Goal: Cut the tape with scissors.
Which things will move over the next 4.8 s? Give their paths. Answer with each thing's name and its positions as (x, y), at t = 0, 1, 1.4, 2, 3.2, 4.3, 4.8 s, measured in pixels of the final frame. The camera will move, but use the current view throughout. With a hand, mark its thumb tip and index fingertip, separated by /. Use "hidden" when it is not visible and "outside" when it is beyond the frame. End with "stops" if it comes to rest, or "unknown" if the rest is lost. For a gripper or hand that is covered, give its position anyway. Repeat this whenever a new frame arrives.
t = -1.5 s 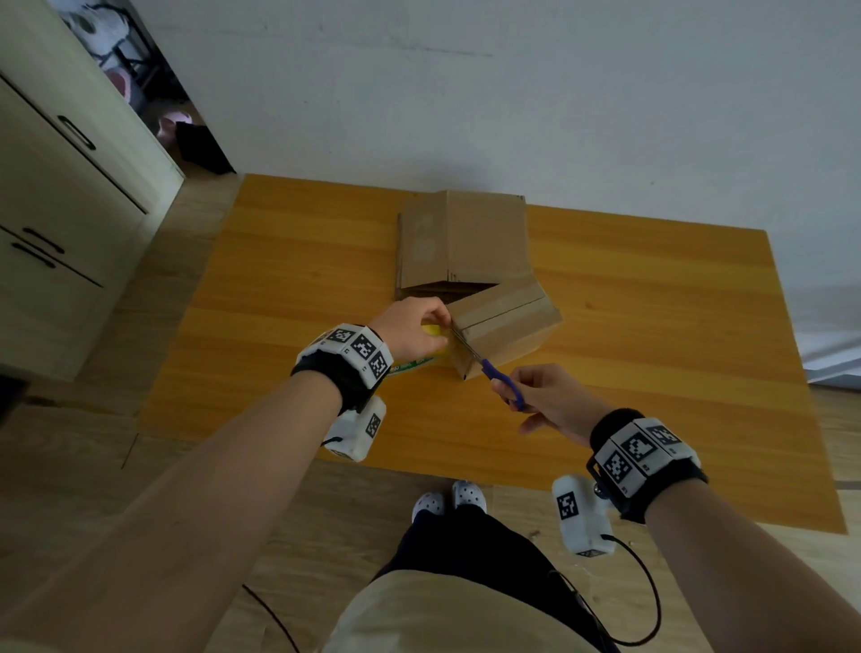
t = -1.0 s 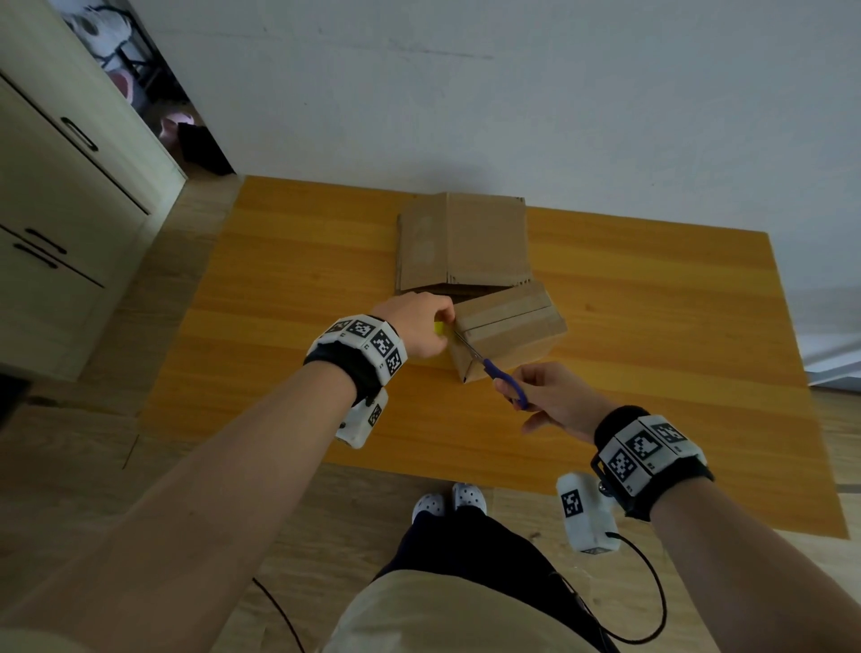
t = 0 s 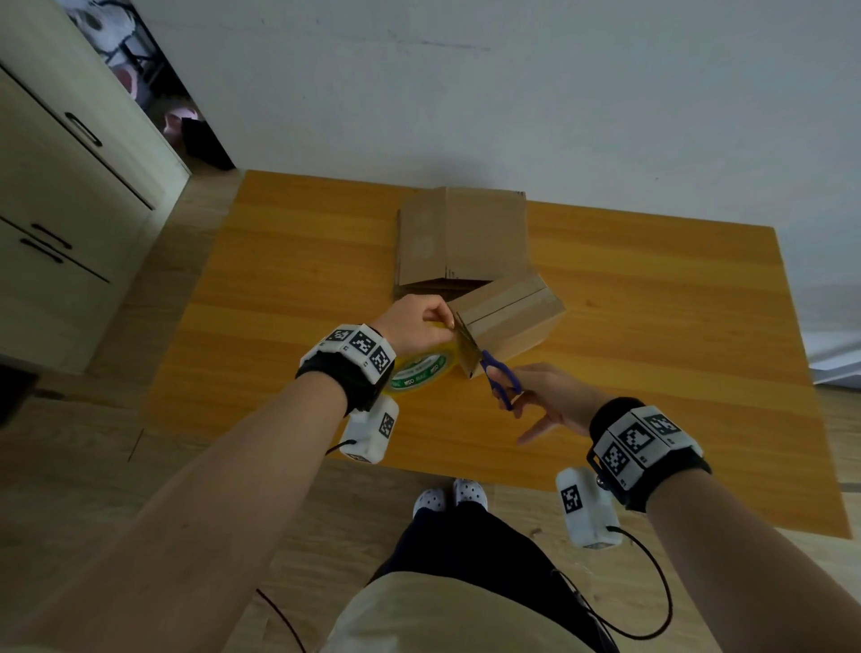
blue-handled scissors: (488, 364) (475, 364) (469, 362) (475, 364) (485, 368) (495, 399) (495, 400)
yellow tape roll: (420, 366) (410, 373) (411, 374) (406, 369) (381, 360) (393, 353) (393, 353)
left hand: (452, 337)/(453, 329) (450, 342)/(442, 330) (450, 343)/(441, 334) (444, 336)/(442, 333) (420, 388)/(432, 352) (470, 321)/(461, 310) (491, 317)/(474, 293)
right hand: (484, 369)/(488, 399) (474, 365)/(475, 401) (470, 363)/(471, 396) (473, 371)/(485, 395) (476, 376)/(492, 396) (479, 400)/(507, 414) (509, 412)/(521, 400)

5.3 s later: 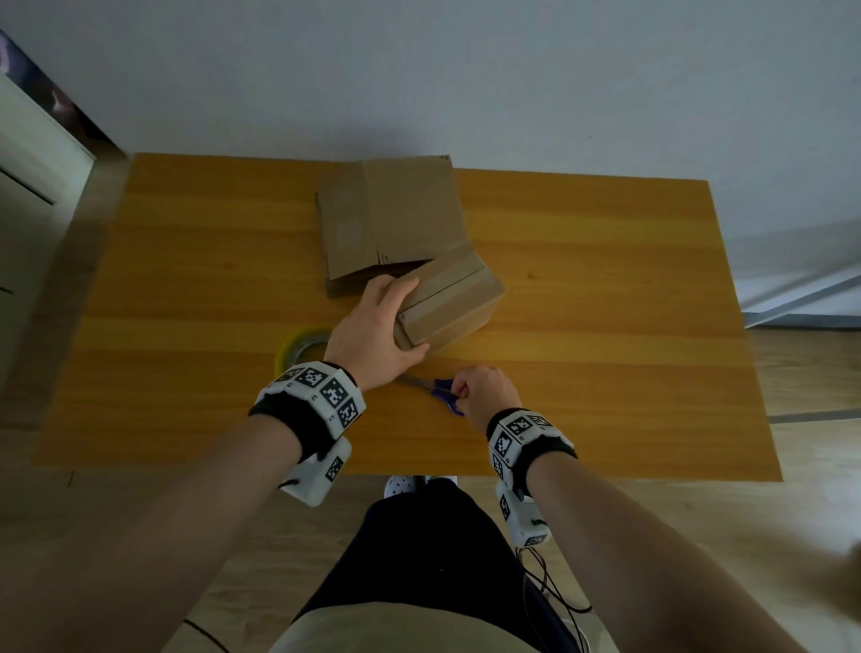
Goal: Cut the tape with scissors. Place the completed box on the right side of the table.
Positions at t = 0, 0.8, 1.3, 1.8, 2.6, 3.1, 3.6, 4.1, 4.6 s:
small brown cardboard box: (447, 299) (426, 304) (432, 305) (435, 304) (435, 309) (428, 312) (439, 320) (493, 320) (571, 263)
left hand: (430, 345)/(414, 278) (416, 326)/(404, 276) (413, 319)/(383, 275) (419, 306)/(378, 275) (390, 290)/(382, 296) (375, 280)/(368, 278) (376, 298)/(383, 297) (438, 326)/(431, 304) (523, 214)/(518, 230)
right hand: (461, 398)/(452, 396) (443, 313)/(446, 275) (453, 310)/(486, 269) (453, 310)/(495, 271) (460, 301)/(479, 287) (477, 274)/(481, 296) (503, 268)/(491, 295) (550, 292)/(543, 281) (629, 267)/(625, 264)

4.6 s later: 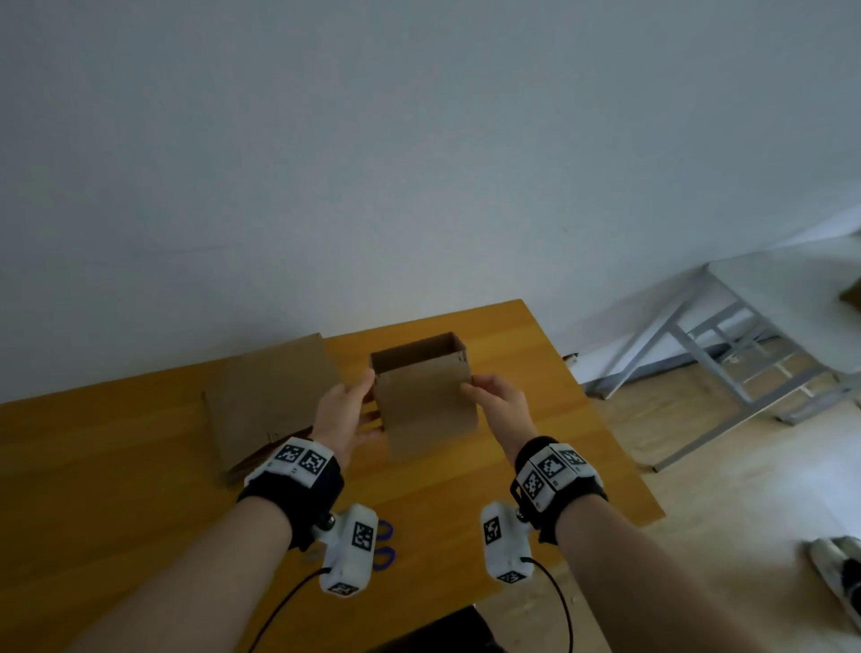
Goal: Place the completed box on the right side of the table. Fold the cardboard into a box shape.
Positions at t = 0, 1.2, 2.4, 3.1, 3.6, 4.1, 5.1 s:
small brown cardboard box: (424, 394) (505, 302) stops
foldable brown cardboard box: (273, 400) (273, 400) (273, 400) (272, 397) (275, 392) (324, 420) (348, 447)
left hand: (373, 371)/(378, 381) (487, 309)/(474, 300) (243, 403)/(243, 391) (231, 447)/(222, 431) (248, 433)/(211, 429) (294, 467)/(261, 465) (270, 455)/(287, 450)
right hand: (464, 386)/(465, 383) (542, 297)/(538, 298) (360, 366)/(360, 352) (319, 405)/(331, 375) (314, 407)/(340, 360) (371, 416)/(389, 396) (403, 446)/(404, 435)

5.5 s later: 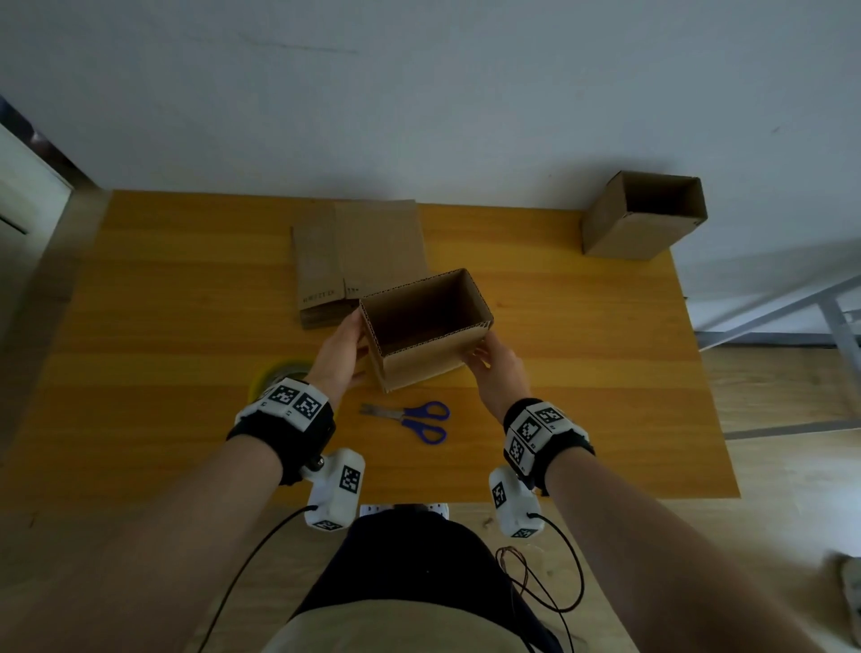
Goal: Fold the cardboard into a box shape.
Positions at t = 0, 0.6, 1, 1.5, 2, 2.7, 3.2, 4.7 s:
yellow tape roll: (282, 378) (282, 378) (282, 378) (282, 378) (282, 378) (282, 378) (282, 378) (289, 399)
foldable brown cardboard box: (424, 330) (414, 333) (413, 340) (413, 342) stops
left hand: (364, 305)/(372, 307) (356, 308)/(362, 311) (359, 318)/(360, 306) (363, 320)/(361, 304) (369, 320)/(361, 303) (370, 340)/(367, 295) (393, 344)/(391, 326) (308, 452)/(316, 406)
right hand: (468, 352)/(468, 337) (476, 319)/(459, 330) (470, 325)/(459, 330) (465, 329)/(456, 326) (446, 341)/(453, 323) (446, 341)/(452, 325) (449, 340)/(454, 322) (394, 364)/(397, 328)

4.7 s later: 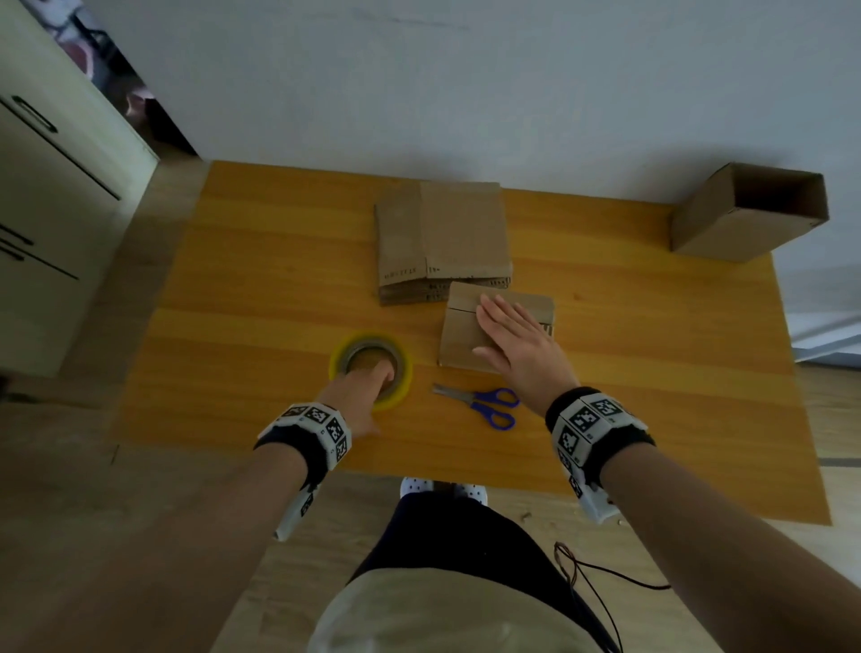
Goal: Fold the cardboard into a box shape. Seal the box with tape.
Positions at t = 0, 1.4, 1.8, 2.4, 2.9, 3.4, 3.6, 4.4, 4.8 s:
yellow tape roll: (370, 370) (519, 278) (567, 257) (608, 255) (593, 249) (705, 208) (625, 256) (608, 272) (595, 281)
left hand: (381, 422)/(390, 380) (460, 295)/(481, 270) (491, 263)/(510, 255) (527, 260)/(535, 259) (514, 250)/(527, 250) (518, 213)/(549, 206) (510, 253)/(536, 252) (523, 266)/(537, 276) (527, 266)/(536, 273)
right hand: (479, 345)/(480, 310) (481, 331)/(481, 294) (506, 319)/(497, 302) (525, 281)/(512, 276) (515, 327)/(509, 328) (512, 332)/(509, 324) (514, 331)/(521, 314) (525, 298)/(510, 314) (527, 302)/(518, 318)

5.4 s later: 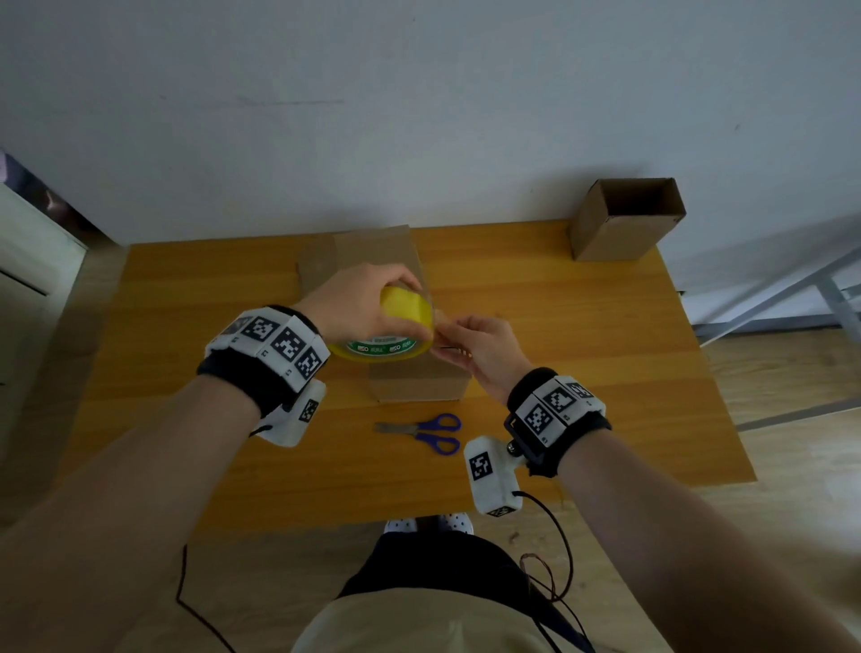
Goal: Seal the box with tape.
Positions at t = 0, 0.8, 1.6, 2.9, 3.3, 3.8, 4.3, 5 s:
yellow tape roll: (385, 324) (400, 316) (402, 314) (404, 320) (406, 319) (406, 322) (408, 324) (395, 321)
left hand: (430, 328)/(422, 288) (377, 315)/(379, 327) (381, 318)/(379, 337) (381, 322)/(371, 340) (393, 326)/(373, 324) (396, 334)/(368, 316) (396, 333)/(369, 318) (373, 330)/(365, 316)
right hand: (440, 326)/(439, 333) (473, 330)/(468, 335) (486, 334)/(476, 336) (483, 350)/(481, 346) (479, 352)/(480, 359) (486, 353)/(490, 339) (443, 393)/(467, 339) (441, 384)/(456, 317)

